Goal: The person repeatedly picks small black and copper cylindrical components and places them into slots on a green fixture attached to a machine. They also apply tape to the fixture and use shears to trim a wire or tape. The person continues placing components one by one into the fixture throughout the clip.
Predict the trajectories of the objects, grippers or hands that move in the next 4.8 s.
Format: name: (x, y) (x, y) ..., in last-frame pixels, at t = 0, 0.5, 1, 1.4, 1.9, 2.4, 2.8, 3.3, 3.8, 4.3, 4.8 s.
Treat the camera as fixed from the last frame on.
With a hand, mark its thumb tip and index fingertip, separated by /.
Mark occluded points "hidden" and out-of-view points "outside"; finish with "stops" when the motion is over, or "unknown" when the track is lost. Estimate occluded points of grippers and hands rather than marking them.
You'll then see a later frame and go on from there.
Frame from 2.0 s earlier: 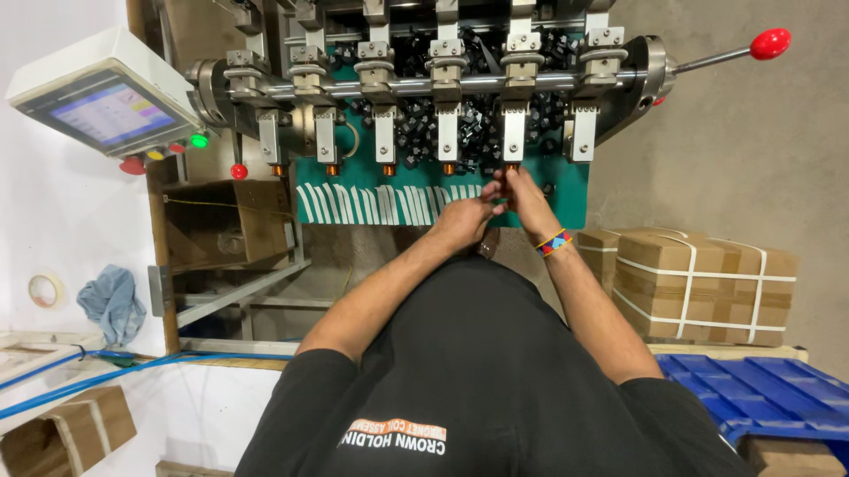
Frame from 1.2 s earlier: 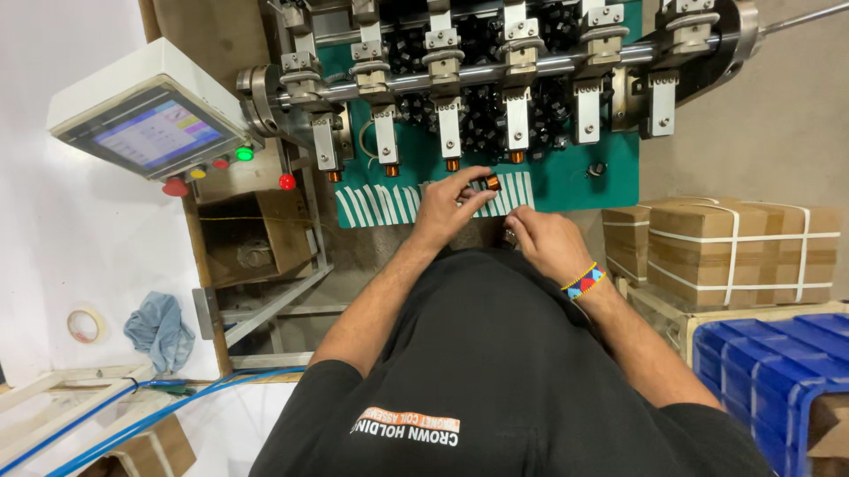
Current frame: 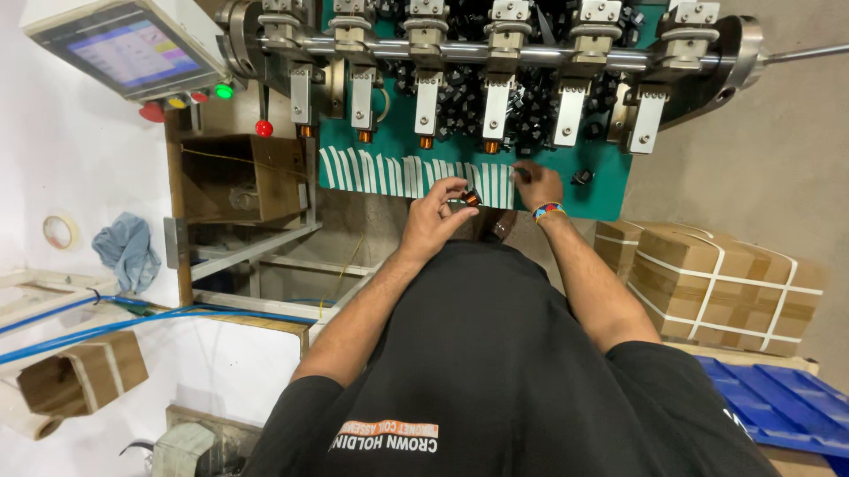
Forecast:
black and copper coil: (470, 197) (492, 189) (481, 191) (465, 180) (471, 182) (532, 199) (566, 177) stops
black and copper coil: (491, 146) (491, 146) (491, 146) (491, 146) (491, 146) (491, 146) (491, 145) (491, 144) (450, 201) (446, 194) (461, 162)
white tape strip: (511, 187) (498, 209) (484, 219) (472, 190) (470, 180) hidden hidden hidden hidden hidden hidden
left hand: (472, 212)/(462, 182) (488, 205)/(492, 168) (473, 204)/(481, 180) (461, 189)/(470, 170) (462, 191)/(471, 158) (496, 201)/(497, 179) (532, 135)/(537, 129) (474, 200)/(477, 196) (460, 208)/(473, 186) (457, 207)/(468, 186) (467, 174)/(462, 157)
right hand: (509, 170)/(514, 160) (493, 197)/(496, 182) (488, 201)/(497, 181) (483, 205)/(485, 203) (487, 186)/(485, 174) (521, 201)/(531, 189) (547, 180)/(556, 167) (498, 135)/(482, 146) (484, 185)/(477, 225) (483, 170)/(483, 167) (462, 210)/(453, 219)

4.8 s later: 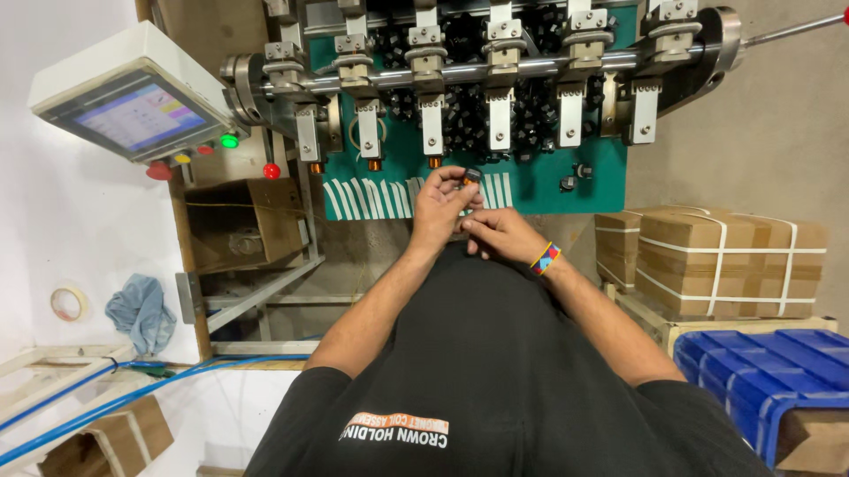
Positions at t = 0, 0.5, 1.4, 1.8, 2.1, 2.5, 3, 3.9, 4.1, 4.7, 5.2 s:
black and copper coil: (471, 179) (468, 204) (457, 189) (460, 196) (469, 201) (477, 207) (531, 204) (549, 182) stops
black and copper coil: (435, 162) (435, 162) (435, 162) (435, 162) (435, 162) (435, 162) (435, 162) (434, 157) (438, 190) (450, 177) (470, 176)
white tape strip: (507, 189) (507, 189) (470, 207) (473, 203) (476, 196) hidden hidden hidden hidden hidden hidden
left hand: (472, 189)/(465, 173) (472, 214)/(460, 193) (460, 204)/(458, 181) (453, 203)/(466, 195) (468, 219)/(468, 169) (481, 221)/(480, 168) (471, 169)/(465, 162) (431, 207)/(439, 198) (415, 204)/(418, 189) (456, 188)/(454, 163) (468, 183)/(462, 165)
right hand: (471, 224)/(463, 235) (499, 176)/(502, 173) (479, 221)/(479, 222) (477, 192)/(479, 188) (488, 194)/(488, 185) (491, 199)/(494, 196) (526, 203)/(533, 197) (442, 148)/(430, 158) (457, 180)/(447, 202) (472, 217)/(477, 214) (469, 206)/(467, 223)

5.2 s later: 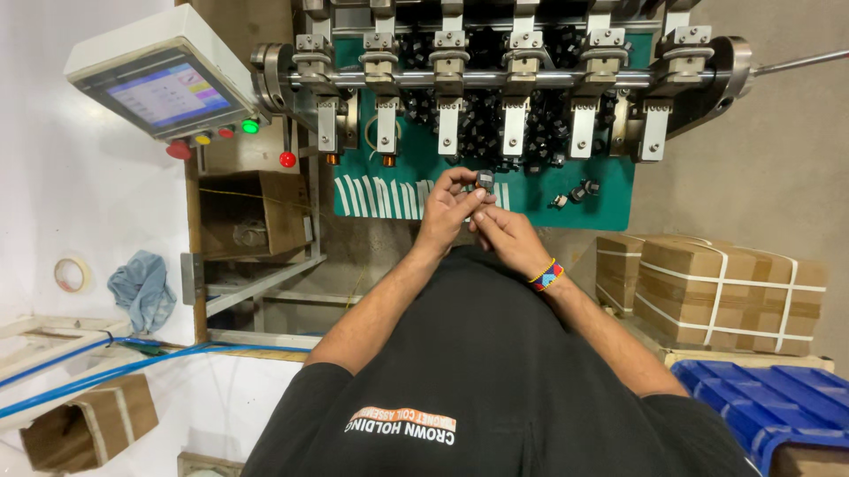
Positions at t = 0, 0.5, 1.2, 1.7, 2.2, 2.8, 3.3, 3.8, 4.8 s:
black and copper coil: (483, 182) (460, 205) (470, 204) (470, 195) (476, 205) (490, 224) (551, 199) stops
black and copper coil: (389, 160) (389, 160) (389, 160) (389, 160) (389, 160) (389, 160) (389, 160) (389, 160) (430, 199)
white tape strip: (505, 196) (505, 196) (479, 218) (479, 206) (479, 204) hidden hidden hidden hidden
left hand: (479, 192)/(474, 174) (461, 217)/(454, 201) (473, 220)/(478, 187) (464, 205)/(471, 186) (470, 225)/(476, 180) (496, 228)/(487, 190) (380, 138)/(358, 122) (414, 192)/(420, 184) (431, 209)/(438, 191)
right hand: (478, 215)/(474, 231) (509, 190)/(510, 177) (479, 208)/(484, 194) (491, 215)/(491, 213) (491, 204)/(492, 193) (497, 236)/(494, 218) (549, 203)/(559, 196) (427, 188)/(427, 175) (456, 194)/(455, 225)

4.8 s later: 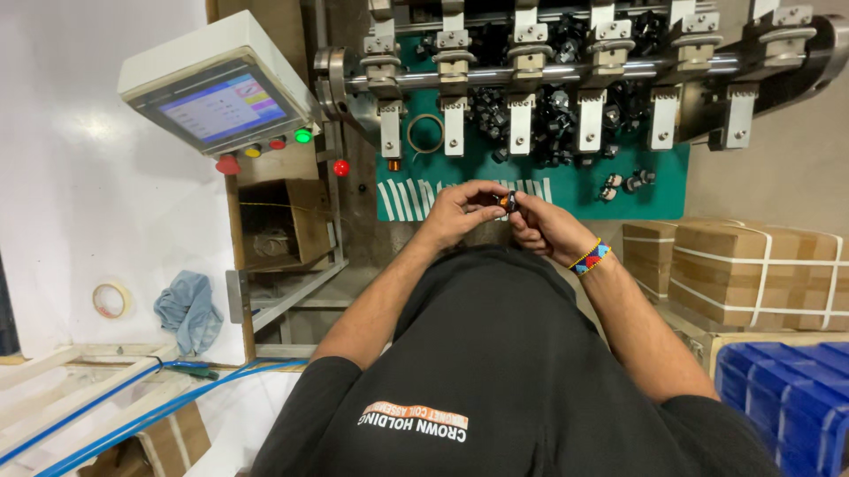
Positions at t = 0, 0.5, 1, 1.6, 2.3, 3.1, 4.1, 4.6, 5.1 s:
black and copper coil: (507, 201) (510, 172) (542, 179) (501, 205) (531, 202) (519, 199) (549, 221) (571, 204) (592, 187)
white tape strip: (547, 189) (547, 189) (547, 189) (547, 189) (532, 220) (528, 204) hidden hidden hidden
left hand: (498, 211)/(504, 192) (511, 188)/(502, 162) (539, 189)/(532, 171) (505, 215)/(493, 199) (523, 218)/(531, 188) (513, 206)/(525, 197) (562, 221)/(540, 190) (402, 135)/(390, 125) (427, 205)/(430, 193)
right hand: (522, 195)/(524, 226) (535, 216)/(537, 216) (552, 213)/(545, 232) (547, 182)/(545, 167) (534, 204)/(537, 186) (539, 196)/(542, 191) (564, 234)/(558, 214) (575, 185)/(582, 172) (405, 165)/(403, 158)

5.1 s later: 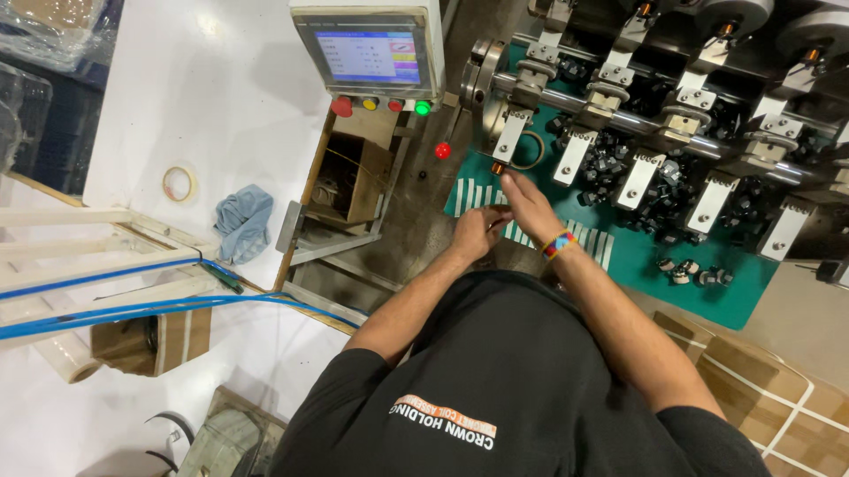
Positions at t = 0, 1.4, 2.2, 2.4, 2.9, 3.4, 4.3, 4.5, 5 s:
black and copper coil: (497, 167) (612, 246) (573, 249) (576, 256) (609, 259) (600, 250) (630, 278) (638, 283) (699, 289)
white tape strip: (608, 252) (608, 252) (608, 252) (608, 252) (588, 284) (592, 260) hidden hidden hidden
left hand: (506, 220)/(514, 210) (602, 258)/(612, 234) (571, 262)/(565, 241) (574, 268)/(571, 243) (597, 270)/(621, 247) (590, 255)/(600, 241) (623, 292)/(656, 247) (629, 296)/(640, 250) (626, 255)/(616, 204)
right hand: (505, 175)/(503, 168) (638, 245)/(624, 255) (614, 241)/(616, 229) (607, 249)/(608, 248) (610, 264)/(619, 245) (622, 279)/(622, 276) (647, 274)/(650, 270) (645, 309)/(656, 279) (690, 288)/(704, 289)

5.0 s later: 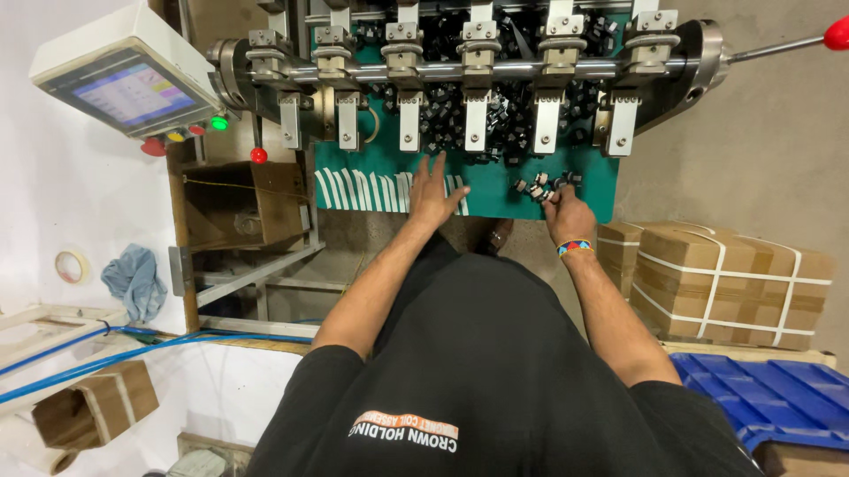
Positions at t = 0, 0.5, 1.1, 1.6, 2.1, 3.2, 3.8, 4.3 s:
handful of black bobbins: hidden hidden hidden hidden (406, 164) (435, 208) (471, 215) (488, 221)
empty black bobbin: hidden hidden hidden hidden hidden (457, 183) (604, 168) (606, 166)
left hand: (471, 188)/(444, 144) (475, 155)/(445, 90) (445, 134)/(449, 106) (435, 147)/(437, 125) (419, 123)/(437, 132) (451, 181)/(460, 194) (477, 191)/(483, 186) (495, 196)/(499, 194)
right hand: (544, 198)/(557, 194) (527, 271)/(534, 264) (510, 276)/(513, 277) (504, 274)/(507, 275) (497, 253)/(501, 254) (461, 200)/(467, 181) (608, 173)/(593, 171) (609, 164)/(593, 168)

